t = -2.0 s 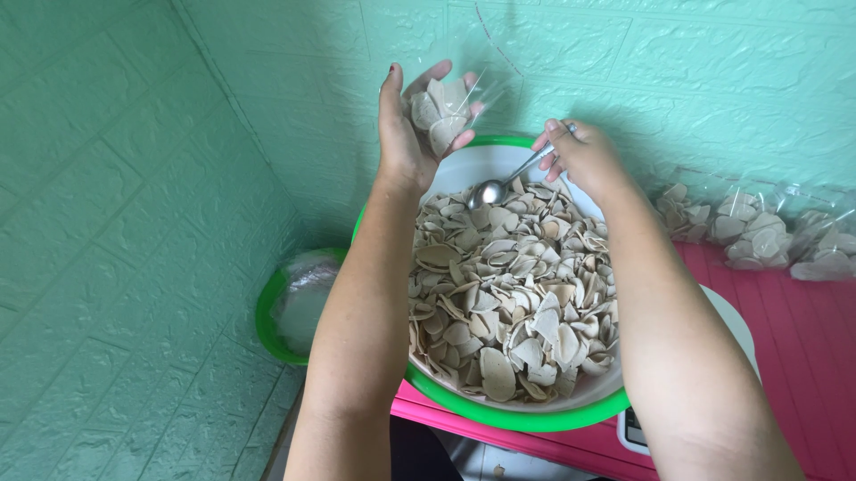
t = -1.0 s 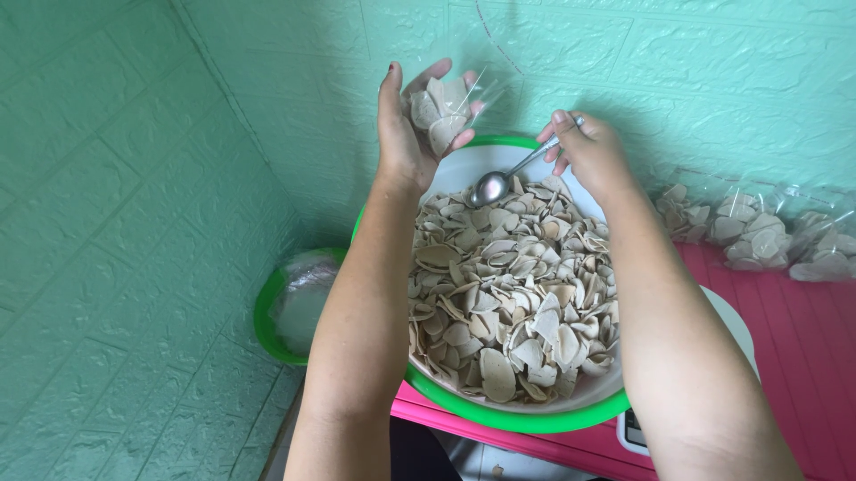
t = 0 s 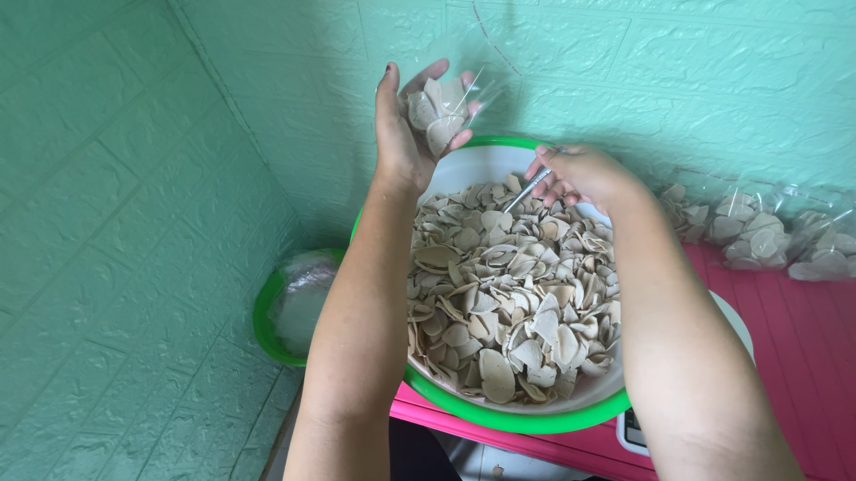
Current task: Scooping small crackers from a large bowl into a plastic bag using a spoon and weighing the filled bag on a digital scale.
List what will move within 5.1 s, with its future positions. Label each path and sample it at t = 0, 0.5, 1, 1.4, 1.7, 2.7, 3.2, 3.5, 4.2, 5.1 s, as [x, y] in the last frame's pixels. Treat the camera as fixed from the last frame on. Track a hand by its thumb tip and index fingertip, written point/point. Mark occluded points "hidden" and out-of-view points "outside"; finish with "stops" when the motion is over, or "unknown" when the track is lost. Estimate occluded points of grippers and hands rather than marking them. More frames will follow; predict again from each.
clear plastic bag of crackers: [447, 102] [449, 102] [444, 104] [441, 114] [455, 121] [409, 82] [412, 86] [414, 87] [424, 89] [430, 89]
metal spoon: [518, 200] [514, 193] [523, 170] [559, 110] [574, 88] [605, 53] [529, 156] [516, 163] [526, 196] [520, 208]
left hand: [392, 63]/[448, 61] [395, 65]/[450, 62] [390, 69]/[442, 71] [388, 82]/[434, 90] [409, 82]/[456, 95] [349, 79]/[400, 55] [380, 70]/[401, 56] [371, 69]/[400, 54] [371, 68]/[414, 55] [380, 67]/[425, 57]
right hand: [539, 149]/[530, 176] [549, 138]/[536, 166] [572, 112]/[554, 139] [645, 60]/[615, 85] [670, 48]/[637, 70] [699, 42]/[656, 49] [572, 96]/[560, 118] [545, 127]/[534, 144] [551, 143]/[541, 170] [541, 159]/[533, 184]

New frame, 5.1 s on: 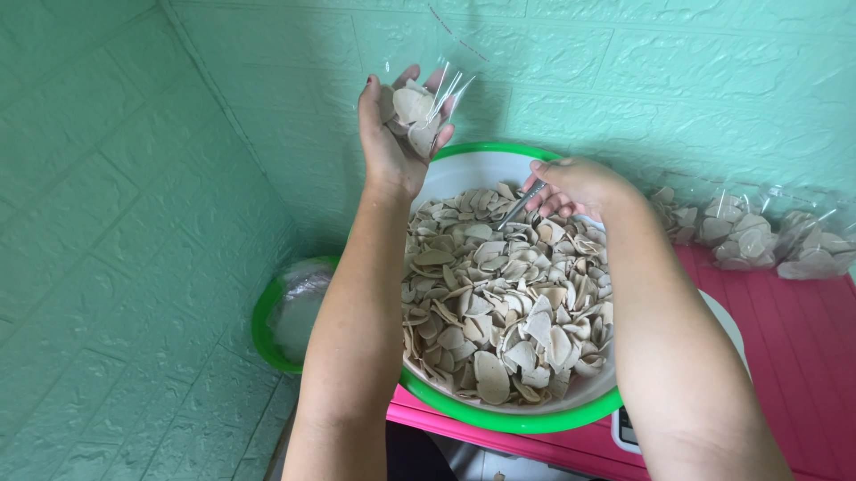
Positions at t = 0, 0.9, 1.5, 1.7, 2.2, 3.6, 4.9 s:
clear plastic bag of crackers: [421, 100] [421, 100] [429, 110] [431, 121] [444, 124] [464, 127] [459, 129]
metal spoon: [512, 214] [511, 201] [529, 171] [549, 138] [567, 95] [546, 80] [558, 100]
left hand: [373, 80]/[417, 69] [374, 80]/[418, 70] [381, 86]/[424, 87] [389, 91]/[428, 100] [407, 90]/[451, 100] [422, 89]/[467, 102] [423, 91]/[466, 101]
right hand: [532, 166]/[525, 190] [541, 150]/[531, 174] [580, 110]/[560, 138] [618, 75]/[593, 104] [663, 45]/[630, 74] [620, 51]/[595, 69] [644, 50]/[614, 74]

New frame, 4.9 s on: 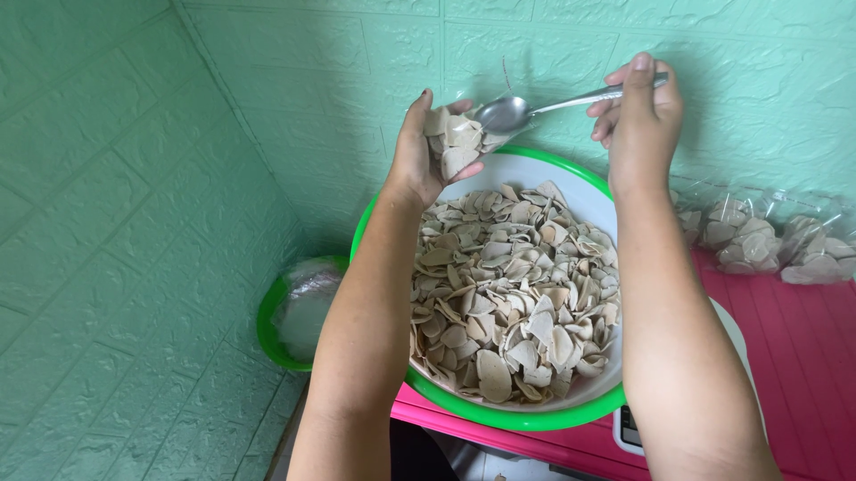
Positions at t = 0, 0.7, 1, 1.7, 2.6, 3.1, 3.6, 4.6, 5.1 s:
clear plastic bag of crackers: [464, 132] [439, 114] [448, 116] [451, 116] stops
metal spoon: [562, 104] [524, 180] [522, 180] [514, 166] [517, 162] [520, 168] [524, 188] [510, 199] [517, 194]
left hand: [428, 94]/[471, 105] [385, 90]/[431, 85] [397, 89]/[443, 87] [400, 88]/[448, 87] [404, 89]/[450, 91] stops
right hand: [647, 56]/[618, 79] [566, 116]/[554, 139] [547, 132]/[539, 155] [549, 126]/[537, 144] [547, 132]/[534, 146] [543, 141]/[531, 154] [554, 142]/[543, 163] [545, 155]/[534, 174] [547, 148]/[536, 170]

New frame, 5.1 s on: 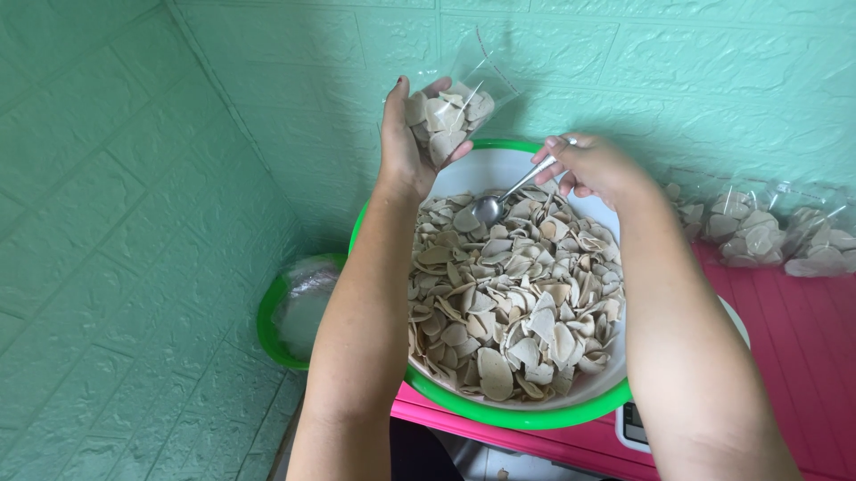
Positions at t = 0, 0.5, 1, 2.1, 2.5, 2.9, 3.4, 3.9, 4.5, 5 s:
clear plastic bag of crackers: [452, 111] [455, 112] [454, 111] [454, 111] [455, 111] [454, 109] [446, 113] [449, 119] [479, 125] [429, 94]
metal spoon: [516, 187] [513, 187] [507, 197] [499, 217] [496, 219] [494, 214] [506, 183] [564, 103] [551, 91] [636, 40]
left hand: [404, 81]/[451, 83] [406, 82]/[453, 83] [405, 81]/[452, 83] [407, 81]/[453, 83] [405, 81]/[453, 82] [404, 79]/[452, 81] [397, 82]/[442, 84] [401, 90]/[446, 93] [437, 90]/[478, 100] [379, 81]/[427, 64]
right hand: [547, 141]/[536, 163] [541, 141]/[530, 163] [537, 155]/[525, 177] [529, 170]/[521, 191] [524, 176]/[514, 196] [527, 172]/[515, 191] [547, 136]/[532, 160] [653, 53]/[624, 78] [629, 41]/[603, 69] [756, 42]/[703, 44]

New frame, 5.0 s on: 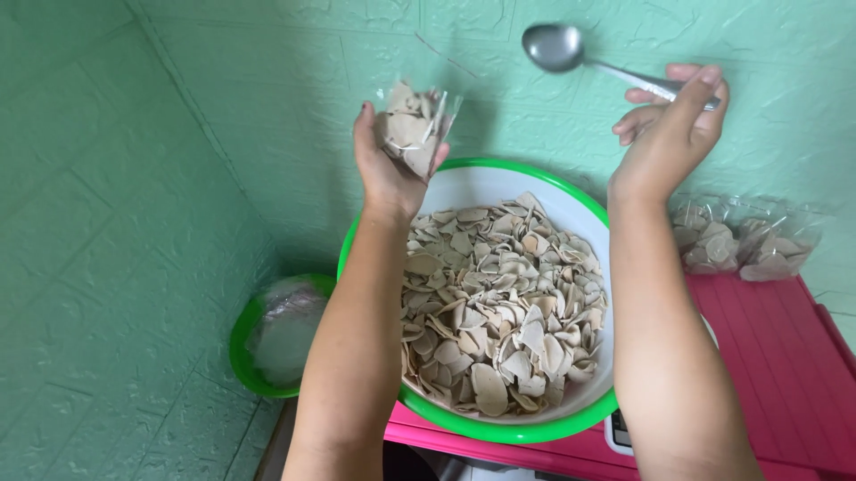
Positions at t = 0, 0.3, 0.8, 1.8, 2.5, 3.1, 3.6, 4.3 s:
metal spoon: [611, 71] [618, 83] [523, 185] [515, 196] [504, 189] [503, 200] [504, 205] [487, 232]
left hand: [367, 104]/[412, 88] [399, 99]/[409, 91] [405, 102]/[415, 96] [401, 101]/[413, 100] [400, 101]/[412, 99] [402, 100]/[415, 98] [403, 100]/[415, 98] [401, 92]/[419, 105]
right hand: [717, 77]/[669, 76] [731, 94]/[698, 63] [554, 119]/[539, 140] [536, 141]/[525, 161] [528, 146]/[514, 163] [535, 157]/[522, 181] [533, 161]/[521, 188] [509, 173]/[500, 204]

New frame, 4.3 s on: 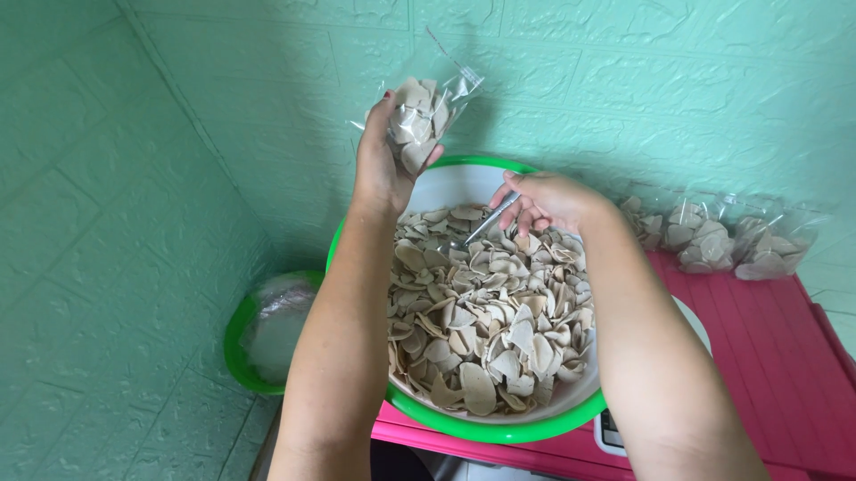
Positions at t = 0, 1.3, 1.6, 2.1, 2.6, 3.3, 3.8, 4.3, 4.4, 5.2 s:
metal spoon: [480, 230] [466, 235] [451, 218] [449, 207] [458, 223] [458, 227] [457, 227] [456, 232] [456, 232] [465, 239]
right hand: [502, 171]/[494, 202] [492, 176]/[485, 202] [476, 174]/[470, 194] [478, 173]/[466, 188] [491, 187]/[479, 205] [487, 187]/[477, 206] [486, 187]/[476, 206] [487, 192]/[475, 212] [487, 192]/[475, 211] [491, 191]/[483, 215]

